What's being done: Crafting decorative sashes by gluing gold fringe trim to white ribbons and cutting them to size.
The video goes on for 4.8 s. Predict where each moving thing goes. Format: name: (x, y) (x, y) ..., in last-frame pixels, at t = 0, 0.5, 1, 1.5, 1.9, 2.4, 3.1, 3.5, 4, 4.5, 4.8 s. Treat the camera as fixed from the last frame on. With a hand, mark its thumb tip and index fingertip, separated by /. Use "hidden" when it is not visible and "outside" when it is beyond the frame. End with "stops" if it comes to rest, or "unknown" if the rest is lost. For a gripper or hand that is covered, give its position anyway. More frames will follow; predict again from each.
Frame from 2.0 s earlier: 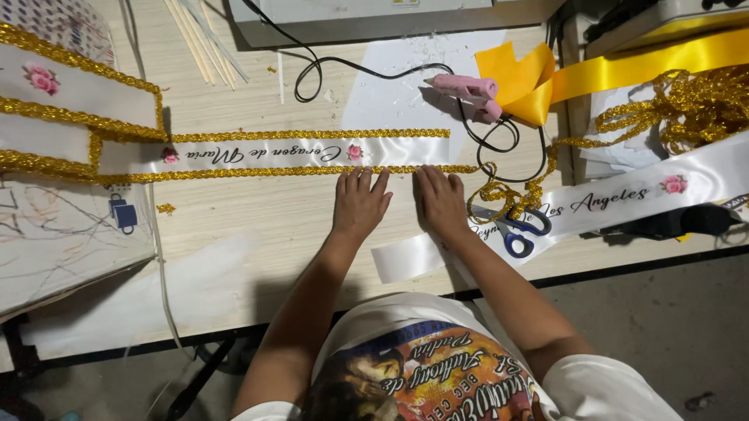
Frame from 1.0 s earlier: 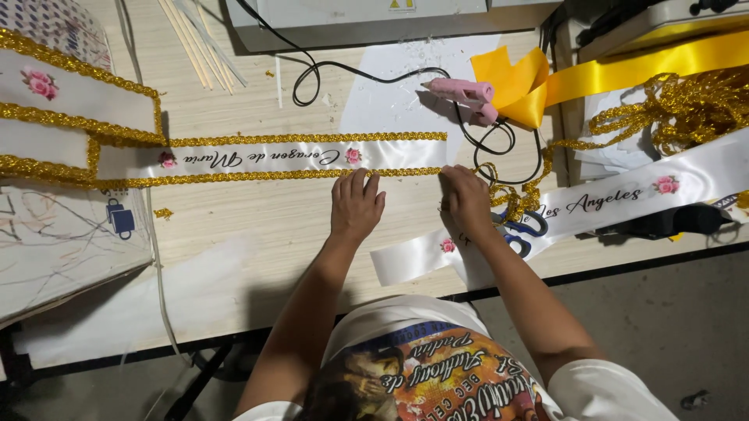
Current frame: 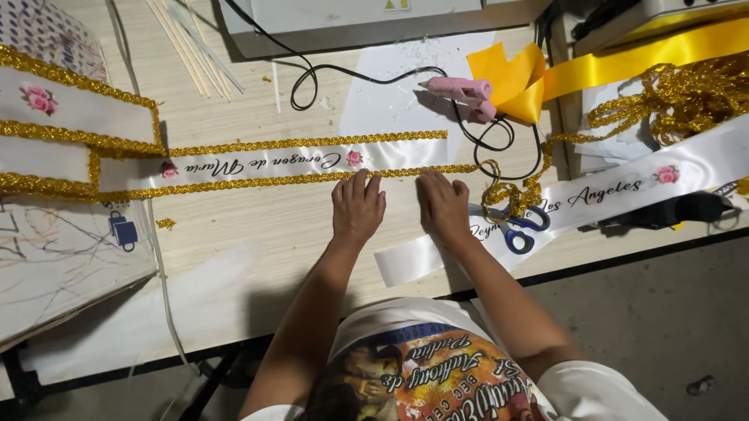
left hand: (383, 193)/(377, 175) (384, 193)/(378, 174) (385, 193)/(379, 174) (386, 192)/(380, 173) (386, 193)/(382, 175) (388, 192)/(384, 174) (385, 192)/(384, 171) (384, 192)/(384, 173) (386, 193)/(387, 174) (365, 180)/(373, 172) (366, 179)/(371, 171)
right hand: (423, 191)/(421, 176) (449, 195)/(446, 174) (446, 185)/(445, 164) (476, 167)/(479, 158) (396, 193)/(394, 171) (458, 194)/(452, 169) (475, 172)/(469, 164) (401, 195)/(402, 175) (457, 191)/(455, 170) (445, 174)/(450, 165) (438, 170)/(450, 169)

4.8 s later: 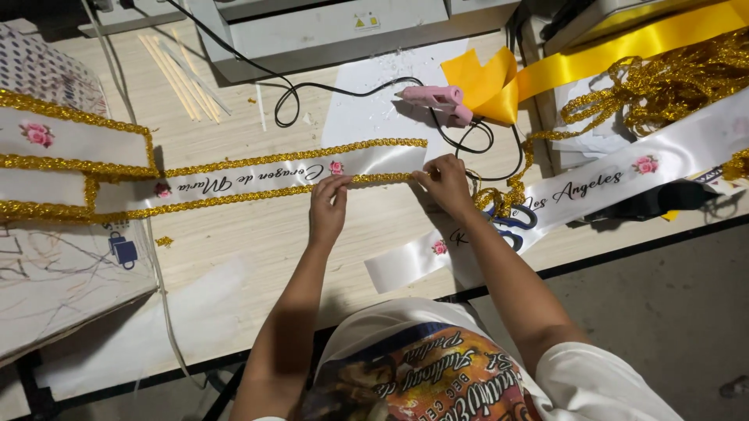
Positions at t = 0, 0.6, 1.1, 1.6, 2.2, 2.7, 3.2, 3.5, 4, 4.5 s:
white gold-trimmed "Corazon de Maria" sash: (260, 179) (265, 174) (263, 173) (269, 175) (281, 181) (308, 170) (299, 167) (315, 167) (348, 169) (266, 160)
left hand: (345, 188)/(349, 179) (324, 186)/(318, 183) (354, 207)/(364, 208) (360, 176)/(362, 179) (355, 183)/(372, 185) (283, 180)/(299, 176) (256, 184)/(259, 180) (211, 186)/(224, 165) (271, 168)/(273, 162) (118, 158)/(120, 150)
right hand: (415, 175)/(428, 174) (424, 165)/(432, 167) (418, 162)/(423, 165) (428, 164)/(431, 168) (439, 151)/(441, 157) (477, 152)/(480, 157) (481, 156)/(484, 160) (502, 156)/(501, 160) (528, 157)/(530, 165) (446, 153)/(448, 158)

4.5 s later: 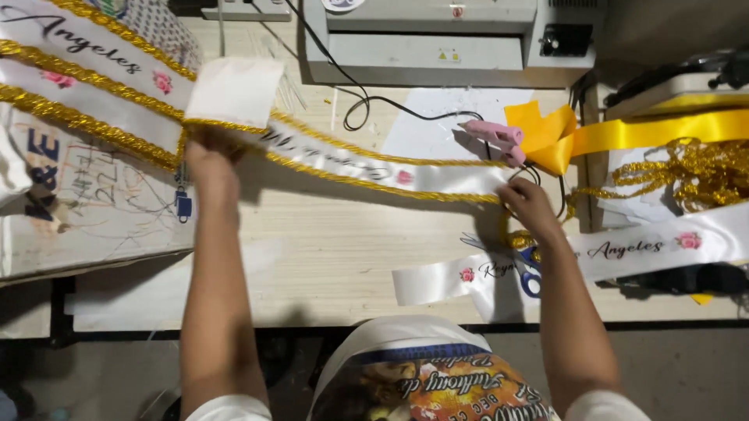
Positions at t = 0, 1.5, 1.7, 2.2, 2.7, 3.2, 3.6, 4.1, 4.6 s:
white gold-trimmed "Corazon de Maria" sash: (330, 165) (343, 182) (348, 182) (353, 183) (335, 177) (342, 180) (341, 182) (339, 184) (351, 192)
blue-handled scissors: (524, 265) (535, 263) (545, 266) (553, 274) (576, 274) (527, 170) (531, 173) (538, 173) (539, 171)
left hand: (210, 137)/(213, 131) (454, 185)/(454, 191) (446, 180)/(448, 184) (440, 177)/(441, 181) (455, 180)/(456, 188) (476, 201)/(472, 205) (471, 212)/(475, 211) (456, 201)/(455, 210) (478, 206)/(475, 213)
right hand: (501, 190)/(501, 196) (540, 282)/(545, 266) (546, 290)/(555, 273) (549, 290)/(558, 269) (556, 311)/(551, 291) (486, 202)/(496, 195) (491, 206)/(500, 199) (494, 204)/(504, 196) (495, 201)/(506, 195)

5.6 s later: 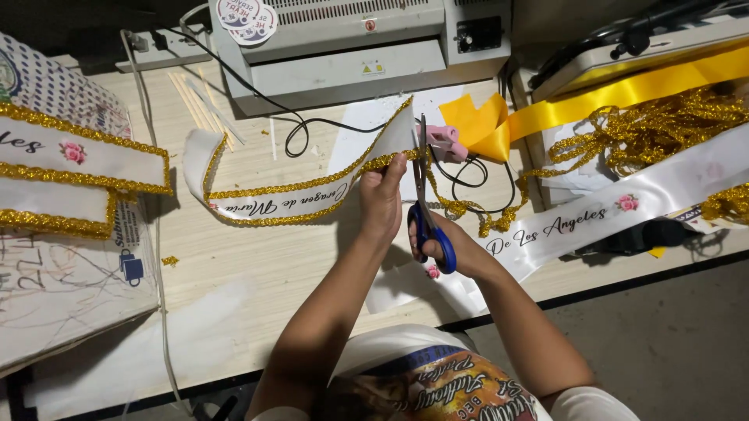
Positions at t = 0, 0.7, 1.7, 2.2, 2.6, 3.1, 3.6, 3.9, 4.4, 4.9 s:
white gold-trimmed "Corazon de Maria" sash: (293, 203) (289, 204) (291, 202) (291, 206) (292, 210) (296, 213) (303, 205) (315, 208) (321, 184) (329, 173)
blue-handled scissors: (423, 205) (422, 205) (418, 209) (419, 208) (420, 208) (510, 215) (486, 233) stops
left hand: (401, 159)/(401, 152) (397, 160)/(403, 146) (401, 165)/(409, 161) (403, 172)/(411, 168) (408, 176)/(415, 170) (417, 177)/(418, 170) (444, 193)/(444, 191) (432, 213)/(425, 194) (345, 175)/(366, 175) (298, 180)/(306, 169)
right hand: (431, 249)/(412, 235) (436, 254)/(413, 237) (432, 253)/(415, 243) (437, 254)/(419, 241) (438, 251)/(420, 242) (502, 241)/(522, 235) (466, 184)/(458, 180) (455, 183)/(454, 188) (483, 184)/(482, 185) (507, 187)/(505, 187)

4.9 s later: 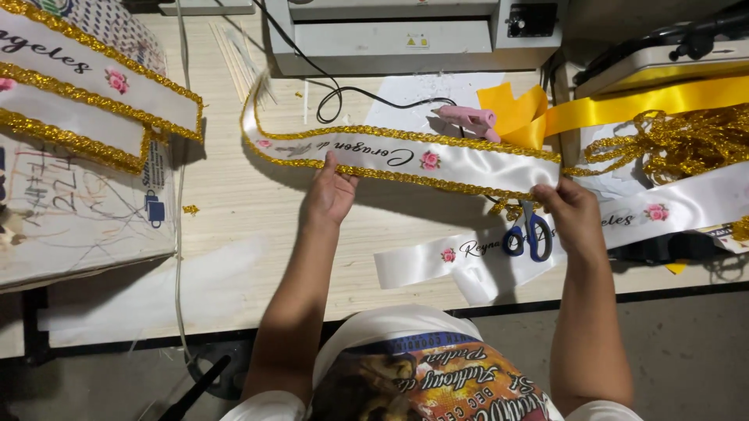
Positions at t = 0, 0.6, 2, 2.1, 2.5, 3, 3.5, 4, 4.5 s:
white gold-trimmed "Corazon de Maria" sash: (360, 150) (373, 154) (389, 197) (386, 198) (389, 206) (366, 194) (360, 190) (365, 190) (369, 192)
left hand: (329, 152)/(337, 143) (281, 149)/(290, 143) (295, 152)/(301, 157) (307, 154)/(310, 158) (316, 167)/(319, 168) (327, 166)/(339, 157) (334, 176)/(338, 173) (347, 185)/(344, 179) (356, 185)/(355, 175)
right hand: (539, 188)/(535, 188) (569, 190)/(566, 194) (570, 207)/(588, 205) (497, 207)/(497, 188) (333, 180)/(335, 171) (355, 176)/(353, 171) (355, 182)/(357, 177) (364, 186)/(366, 181) (366, 187)/(366, 181)

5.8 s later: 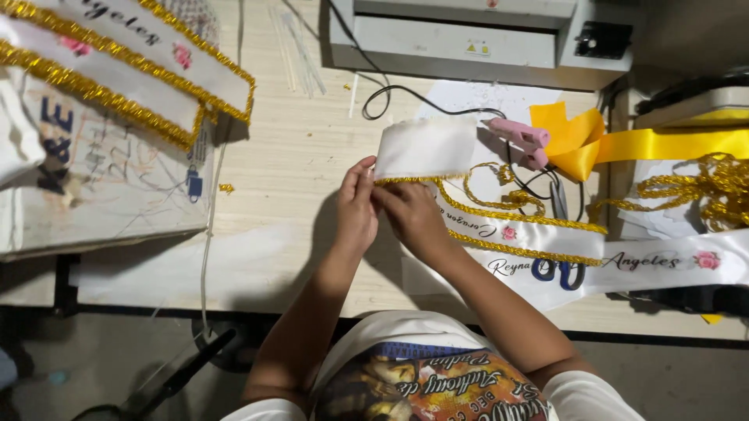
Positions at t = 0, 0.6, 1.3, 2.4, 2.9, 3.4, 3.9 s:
white gold-trimmed "Corazon de Maria" sash: (447, 213) (442, 218) (445, 206) (432, 183) (434, 170) (412, 180) (409, 157)
pink hot glue gun: (524, 137) (524, 137) (524, 137) (551, 123) (525, 127) (434, 141) (446, 142)
left hand: (367, 172)/(374, 160) (376, 188)/(381, 188) (379, 195)/(379, 189) (357, 177)/(363, 168) (366, 179)/(369, 166) (376, 189)/(373, 176) (383, 192)/(377, 180)
right hand: (385, 207)/(375, 188) (409, 186)/(413, 170) (423, 195)/(421, 184) (547, 140)/(547, 130) (535, 153)/(523, 133) (449, 162)/(425, 142) (457, 165)/(449, 144)

